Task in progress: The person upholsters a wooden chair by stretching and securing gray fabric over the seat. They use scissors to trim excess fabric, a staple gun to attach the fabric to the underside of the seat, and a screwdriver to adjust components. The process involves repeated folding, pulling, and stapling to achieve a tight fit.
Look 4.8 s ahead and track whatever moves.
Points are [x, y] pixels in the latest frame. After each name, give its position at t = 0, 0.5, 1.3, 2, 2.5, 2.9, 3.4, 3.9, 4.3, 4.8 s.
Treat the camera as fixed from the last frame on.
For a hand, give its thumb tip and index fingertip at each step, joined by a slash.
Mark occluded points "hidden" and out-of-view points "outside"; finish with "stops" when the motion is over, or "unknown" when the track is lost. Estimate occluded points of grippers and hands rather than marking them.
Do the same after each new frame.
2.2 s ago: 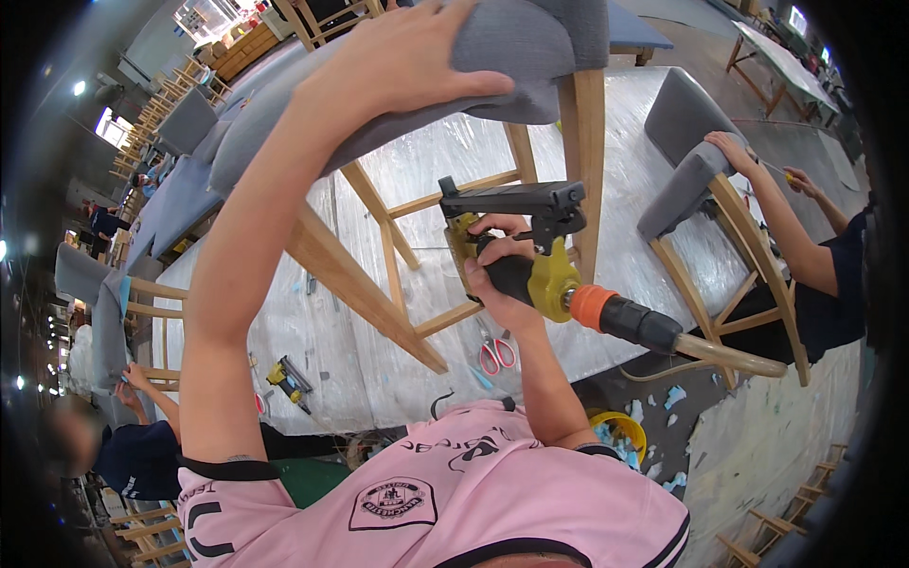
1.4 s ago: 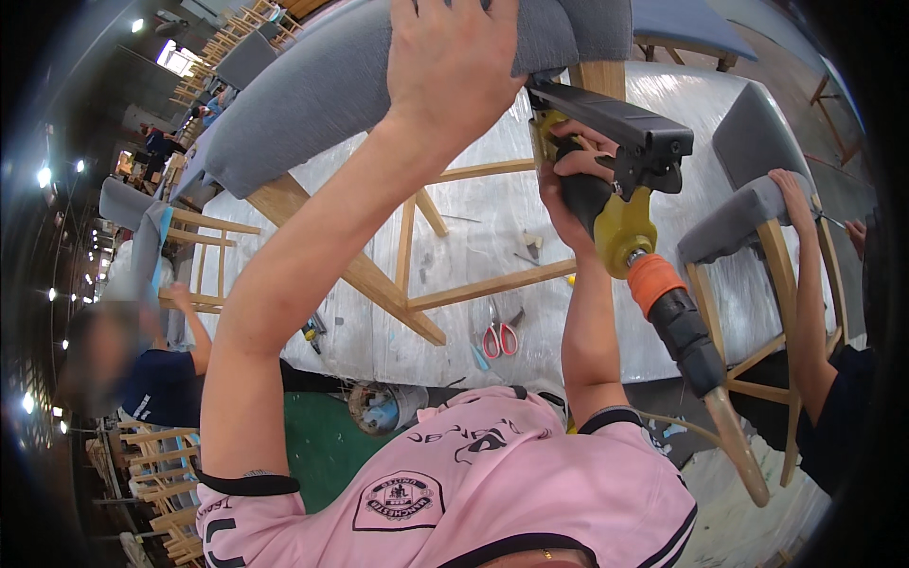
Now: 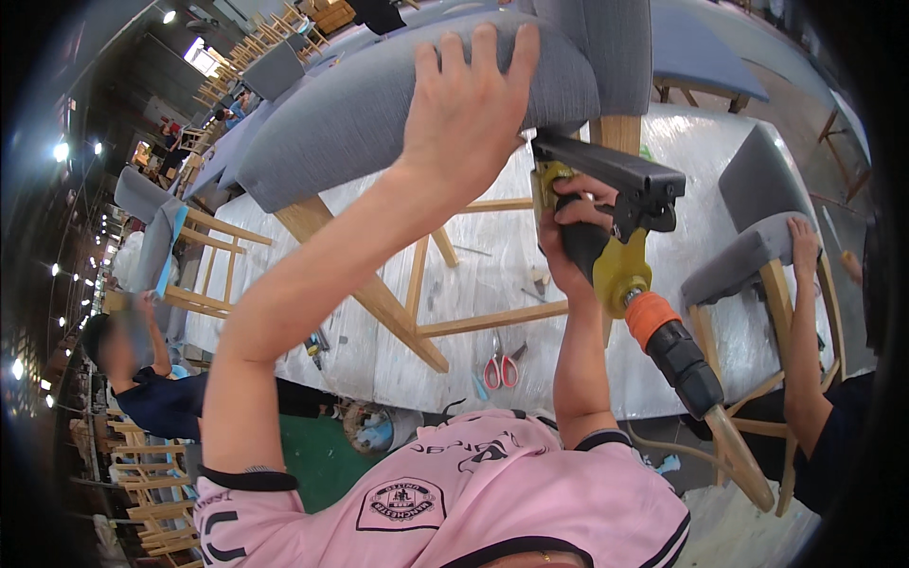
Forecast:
wooden chair with gray upholstery: [462, 135] [457, 136] [450, 156] [459, 156] [461, 144] [462, 153] [447, 149] [441, 170] [445, 164] [447, 149]
yellow and black staple gun with orange hose coupling: [599, 220] [607, 223] [588, 250] [572, 267] [577, 258] [570, 263] [560, 249] [541, 265] [544, 265] [521, 249]
left hand: [525, 120]/[527, 28] [512, 127]/[531, 29] [489, 134]/[511, 33] [486, 112]/[496, 38] [487, 129]/[485, 33] [485, 127]/[489, 31] [462, 137]/[476, 41] [471, 129]/[472, 46] [452, 122]/[471, 49] [392, 101]/[357, 61]
right hand: [546, 218]/[558, 214] [555, 219]/[569, 221] [538, 235]/[547, 241] [529, 243]/[537, 247] [530, 240]/[541, 243] [517, 244]/[532, 248] [513, 242]/[525, 245] [502, 248]/[514, 251] [506, 252]/[514, 254] [484, 246]/[497, 245]

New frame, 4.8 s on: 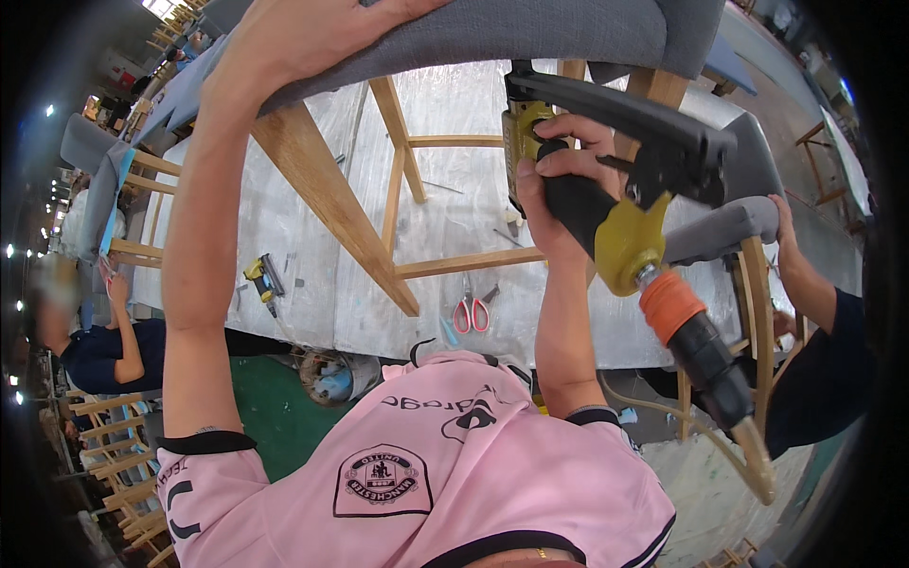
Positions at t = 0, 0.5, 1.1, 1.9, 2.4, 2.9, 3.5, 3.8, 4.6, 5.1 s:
wooden chair with gray upholstery: [490, 57] [464, 18] outside [468, 25] [475, 24] [481, 3] [465, 0] [446, 4] [399, 39] [422, 49]
yellow and black staple gun with orange hose coupling: [599, 177] [628, 269] [564, 334] [525, 339] stops
yellow-handled screwdriver: [545, 261] [545, 261] [545, 261] [545, 261] [545, 261] [546, 264] [524, 281] [539, 300] [432, 164] [405, 165]
left hand: outside [323, 34]/[273, 24] [356, 41]/[336, 37] [367, 64]/[343, 54] [352, 85]/[319, 64] [247, 56]/[314, 52] [258, 31]/[321, 28] [270, 30]/[327, 12] [258, 70]/[282, 28] [330, 75]/[289, 34]
right hand: [515, 172]/[538, 172] [604, 267]/[625, 261] [542, 328]/[539, 329] outside [545, 301]/[528, 302] [532, 267]/[544, 249] [536, 292]/[544, 284] [544, 311]/[550, 305] [436, 197]/[439, 184] [415, 189]/[403, 191]

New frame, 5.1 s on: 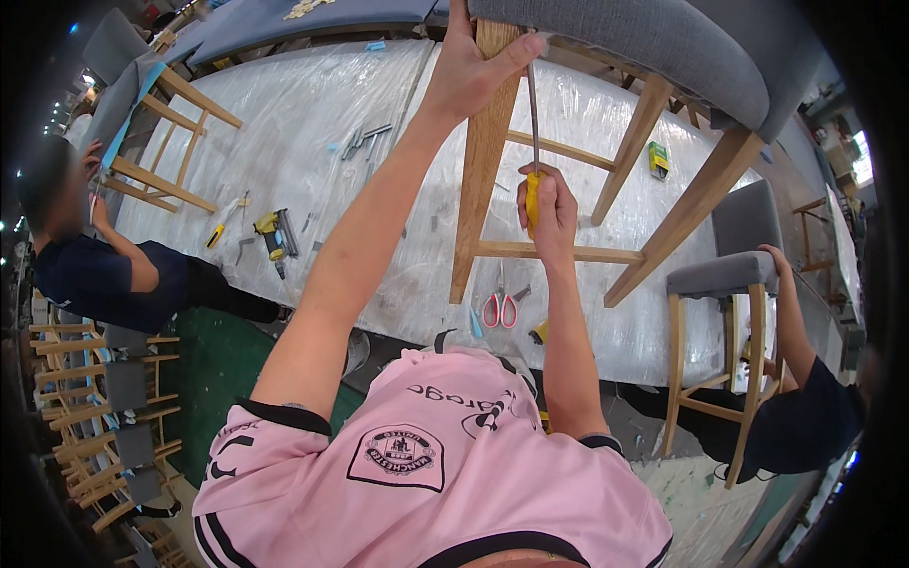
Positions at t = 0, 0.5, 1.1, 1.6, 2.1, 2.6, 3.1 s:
left hand: [536, 40]/outside [518, 18]/outside [515, 38]/outside [524, 45]/outside [523, 49]/[491, 1] [527, 42]/outside [518, 19]/outside
right hand: [548, 174]/[520, 173] [540, 164]/[514, 164] [533, 182]/[508, 182] [527, 174]/[500, 176] [527, 178]/[504, 179] [532, 169]/[514, 171] [532, 186]/[514, 188]

